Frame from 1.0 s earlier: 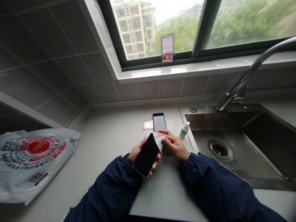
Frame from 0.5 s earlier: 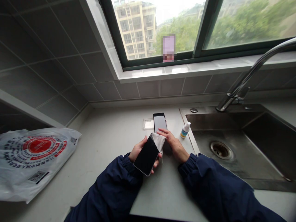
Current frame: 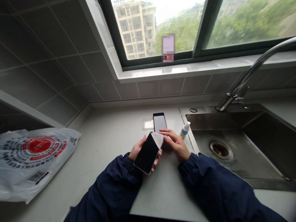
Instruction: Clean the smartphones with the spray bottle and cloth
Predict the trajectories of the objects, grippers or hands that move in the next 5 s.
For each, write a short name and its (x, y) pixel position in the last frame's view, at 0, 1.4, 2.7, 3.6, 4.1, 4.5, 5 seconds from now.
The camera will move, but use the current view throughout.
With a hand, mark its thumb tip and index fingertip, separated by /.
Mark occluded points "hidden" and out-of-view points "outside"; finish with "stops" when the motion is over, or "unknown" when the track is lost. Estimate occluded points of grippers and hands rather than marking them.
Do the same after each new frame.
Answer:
pink smartphone: (148, 153) (151, 148) (151, 153) (143, 139) (136, 137) (139, 134) (142, 136)
light grey cleaning cloth: (158, 139) (148, 157) (151, 154) (153, 151) (153, 150) stops
left hand: (147, 135)/(162, 149) (143, 134)/(158, 134) (150, 138)/(160, 136) (136, 131)/(150, 131) (125, 130)/(144, 128) (134, 131)/(139, 126) (130, 130)/(143, 125)
right hand: (165, 137)/(159, 134) (148, 174)/(142, 151) (153, 153)/(152, 138) (158, 151)/(151, 147) (158, 149)/(153, 147) (158, 148)/(153, 146) (159, 145)/(154, 145)

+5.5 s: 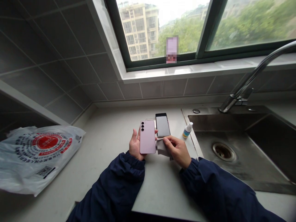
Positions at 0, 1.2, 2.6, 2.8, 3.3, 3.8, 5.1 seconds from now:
pink smartphone: (148, 137) (150, 140) (149, 144) (148, 144) (148, 137) (148, 142) hidden
light grey cleaning cloth: (162, 147) (153, 138) (151, 126) (151, 130) (152, 146) (153, 125) (152, 127)
right hand: (165, 138)/(162, 142) (146, 162)/(143, 144) (145, 139)/(143, 127) (144, 144)/(142, 132) (149, 166)/(143, 151) (146, 141)/(147, 126) (144, 141)/(141, 131)

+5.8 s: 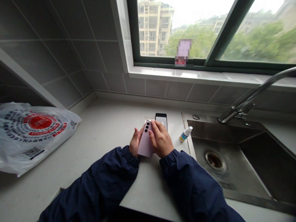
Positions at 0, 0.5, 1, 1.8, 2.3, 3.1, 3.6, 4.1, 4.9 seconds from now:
pink smartphone: (146, 139) (147, 139) (144, 135) (139, 131) (141, 131) (142, 134) (145, 125) (147, 121) (148, 122)
light grey cleaning cloth: (152, 121) (154, 122) (151, 125) (148, 134) (149, 137) (142, 156) stops
left hand: (137, 127)/(150, 124) (138, 126)/(149, 123) (135, 125)/(147, 122) (126, 124)/(141, 123) (128, 124)/(143, 123) (142, 125)/(144, 124) (144, 119)/(142, 117) (147, 117)/(143, 112) (148, 124)/(140, 112)
right hand: (150, 131)/(151, 120) (155, 139)/(157, 123) (151, 143)/(150, 128) (141, 153)/(136, 141) (143, 154)/(135, 142) (147, 157)/(139, 157) (148, 156)/(139, 156) stops

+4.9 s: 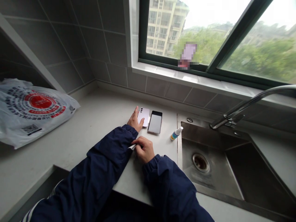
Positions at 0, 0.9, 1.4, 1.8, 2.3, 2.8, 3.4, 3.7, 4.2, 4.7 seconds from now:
pink smartphone: (143, 117) (143, 110) stops
black smartphone: (155, 122) (155, 122) (155, 122) (155, 121) (157, 120) (144, 120) (144, 124) (142, 126) (145, 129) (146, 130)
light grey cleaning cloth: (133, 147) (159, 131) (158, 130) (158, 128) (157, 140) (150, 138) (149, 141) stops
small white spray bottle: (176, 134) (176, 134) (176, 134) (176, 134) (176, 134) (176, 134) (176, 134) (176, 132) (170, 131) (168, 135)
left hand: (143, 119)/(138, 107) (146, 123)/(144, 111) (145, 122)/(143, 111) (145, 122)/(143, 111) (144, 118)/(143, 111) (136, 112)/(152, 114) (137, 116)/(151, 120) (136, 117)/(150, 121) (140, 121)/(154, 125) (143, 122)/(155, 126)
right hand: (139, 146)/(131, 145) (155, 131)/(162, 123) (152, 129)/(160, 124) (156, 127)/(159, 121) (162, 125)/(161, 121) (150, 128)/(153, 120) (163, 138)/(161, 131) (173, 135)/(186, 126) (166, 132)/(171, 123) unknown

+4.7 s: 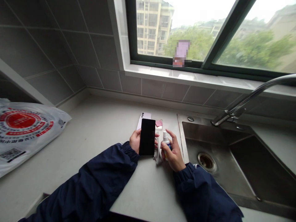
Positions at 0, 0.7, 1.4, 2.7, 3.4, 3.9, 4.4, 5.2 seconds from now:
black smartphone: (148, 137) (148, 137) (149, 139) (147, 137) (152, 143) (149, 140) (148, 139) (146, 137)
small white spray bottle: (171, 141) (168, 149) (161, 144) (157, 149) (168, 144) (179, 138) stops
left hand: (143, 129)/(156, 132) (144, 129)/(159, 133) (145, 130)/(154, 131) (142, 128)/(155, 128) (149, 132)/(161, 139) (145, 130)/(159, 132) (144, 130)/(158, 132) (142, 129)/(155, 129)

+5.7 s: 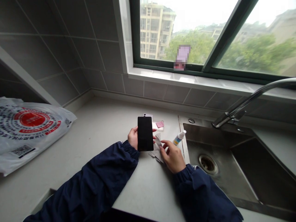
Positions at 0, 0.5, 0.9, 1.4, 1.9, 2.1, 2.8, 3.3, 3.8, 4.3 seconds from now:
black smartphone: (145, 133) (147, 136) (148, 137) (149, 138) (149, 140) (149, 138) (148, 137) (148, 137) (149, 138) (149, 140)
light grey cleaning cloth: (158, 149) (161, 144) (161, 152) (163, 152) (163, 149) (161, 146) (160, 146) (163, 147) (162, 148) (164, 151)
left hand: (140, 127)/(153, 127) (143, 128)/(156, 129) (143, 128)/(156, 129) (145, 129)/(158, 131) (146, 129)/(160, 132) (144, 129)/(158, 130) (144, 128)/(157, 130) (144, 128)/(157, 129) (145, 129)/(158, 130) (146, 129)/(160, 132)
right hand: (161, 147)/(160, 142) (167, 143)/(166, 141) (167, 143)/(166, 140) (167, 142)/(166, 139) (167, 142)/(167, 139) (166, 145)/(166, 138) (164, 145)/(166, 137) (170, 141)/(168, 139) (164, 145)/(167, 136) (170, 143)/(174, 138)

